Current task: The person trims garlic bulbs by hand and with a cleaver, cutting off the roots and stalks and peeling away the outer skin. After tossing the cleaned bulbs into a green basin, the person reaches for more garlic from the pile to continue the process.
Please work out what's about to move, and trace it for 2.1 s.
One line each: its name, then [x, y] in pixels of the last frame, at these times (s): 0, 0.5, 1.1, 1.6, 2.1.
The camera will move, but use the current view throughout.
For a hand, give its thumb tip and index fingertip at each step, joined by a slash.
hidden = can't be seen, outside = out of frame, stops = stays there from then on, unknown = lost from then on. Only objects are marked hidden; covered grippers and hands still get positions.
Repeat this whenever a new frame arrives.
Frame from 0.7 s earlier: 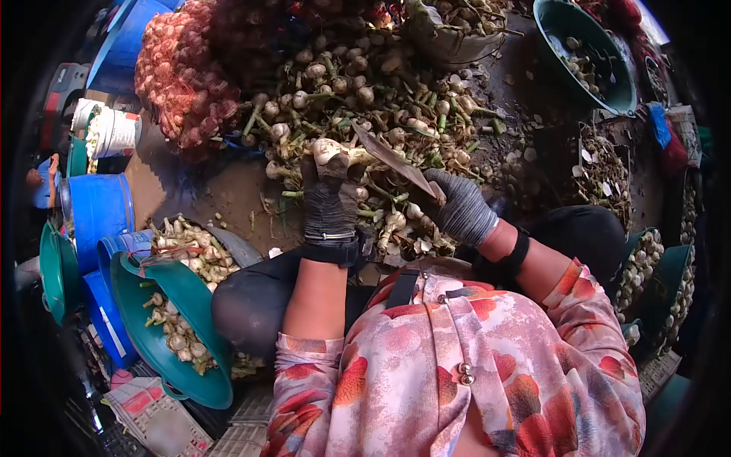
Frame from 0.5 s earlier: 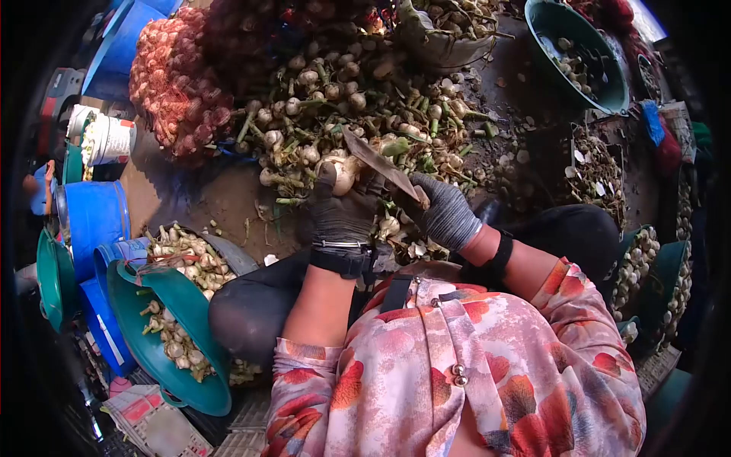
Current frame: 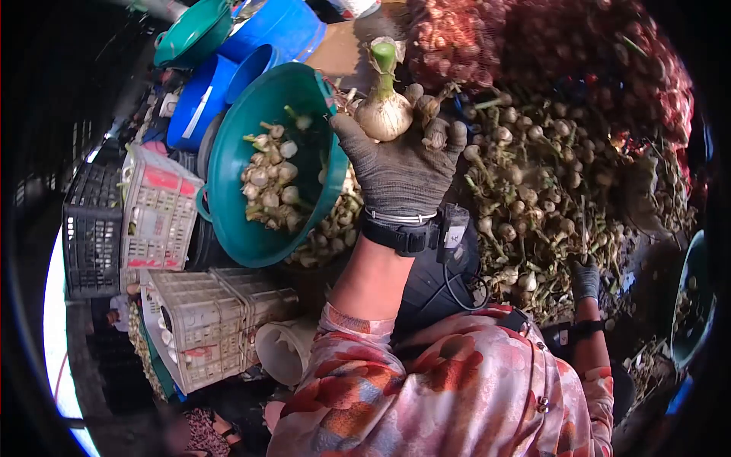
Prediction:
garlic bulb with green stalk: [385, 112] [217, 216] hidden hidden hidden
metal cleaver: [584, 232] [576, 212] [566, 211] stops
left hand: [330, 116]/[414, 84] [213, 211]/[210, 203] [166, 312]/[162, 322] [166, 311]/[166, 316] [170, 312]/[164, 309]
right hand: [570, 258]/[576, 252] [569, 221]/[573, 222] [561, 228]/[569, 228] [557, 231]/[566, 230] [559, 233]/[564, 232]

